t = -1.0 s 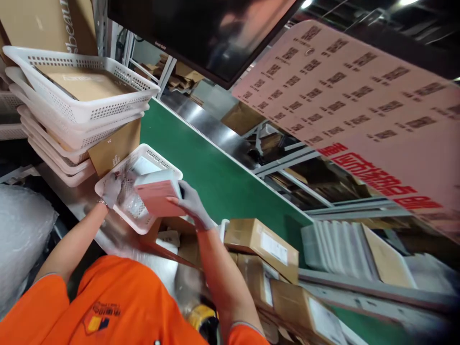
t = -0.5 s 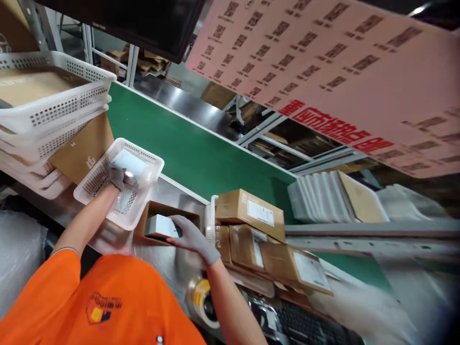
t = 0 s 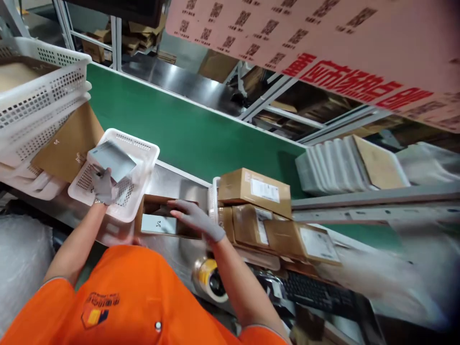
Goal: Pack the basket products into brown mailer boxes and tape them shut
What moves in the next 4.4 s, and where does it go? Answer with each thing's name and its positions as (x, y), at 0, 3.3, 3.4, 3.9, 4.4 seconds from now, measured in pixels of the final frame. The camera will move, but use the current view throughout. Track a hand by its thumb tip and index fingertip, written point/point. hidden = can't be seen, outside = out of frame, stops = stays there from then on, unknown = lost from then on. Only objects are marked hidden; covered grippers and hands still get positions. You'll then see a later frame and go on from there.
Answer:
light blue product box: (112, 160) (177, 220) stops
clear bubble wrap pouch: hidden (207, 238) (208, 234) (203, 233) (209, 224)
small white bottle: (138, 170) (138, 170) (138, 170) (141, 164) (144, 159)
left hand: (107, 167)/(97, 163) (200, 239)/(194, 243) (203, 237)/(195, 241) (160, 176)/(159, 177) (147, 163)/(145, 169)
right hand: (170, 211)/(165, 204) (216, 244)/(202, 242) (205, 247)/(200, 239) (223, 237)/(216, 234) (226, 225)/(219, 226)

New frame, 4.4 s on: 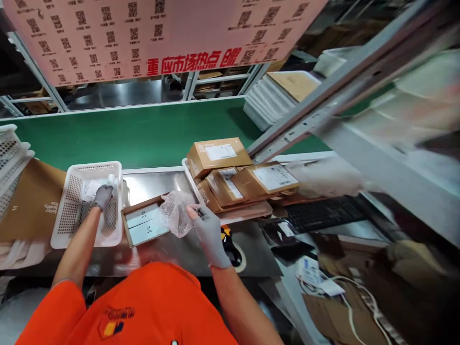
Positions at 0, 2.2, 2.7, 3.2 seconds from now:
brown beauty mailer box: (149, 220) (149, 220) (149, 220) (166, 225)
clear bubble wrap pouch: (178, 212) (180, 231) (164, 218) hidden
small white bottle: (111, 182) (198, 257) (165, 229) hidden
left hand: (114, 184)/(115, 190) (185, 214)/(175, 222) (157, 220)/(154, 212) (150, 235)/(142, 215)

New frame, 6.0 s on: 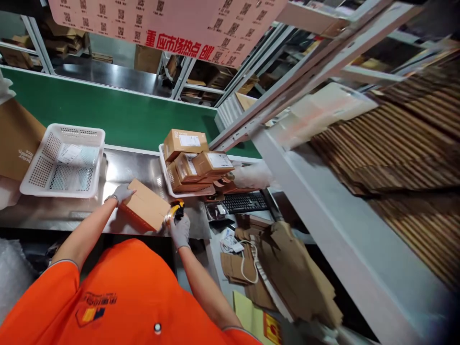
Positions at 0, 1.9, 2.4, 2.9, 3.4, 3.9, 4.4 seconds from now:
yellow tape dispenser: (175, 213) (162, 206) (161, 206) (176, 217) (177, 225) (193, 219) (193, 219)
left hand: (135, 191)/(133, 190) (134, 176)/(132, 182) (137, 192)/(132, 194) (143, 188)/(135, 196) (141, 185)/(135, 194) (134, 189)/(130, 199) (121, 199)/(125, 212)
right hand: (170, 216)/(179, 210) (163, 215)/(164, 203) (163, 212)/(164, 203) (180, 227)/(176, 215) (177, 230)/(175, 223) (157, 232)/(168, 213) (152, 190)/(152, 178)

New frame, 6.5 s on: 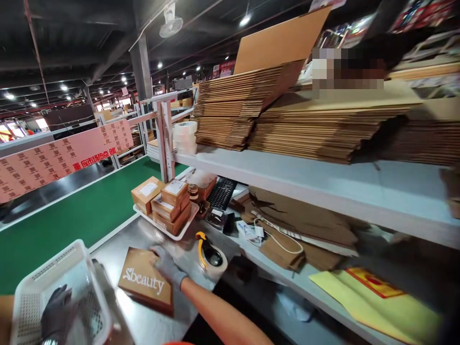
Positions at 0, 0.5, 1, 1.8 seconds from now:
white shipping label: (70, 286) (171, 304) (214, 291) (233, 289)
left hand: (72, 290)/(76, 290) (157, 299)/(161, 297) (234, 305)/(226, 311) (255, 298)/(242, 299)

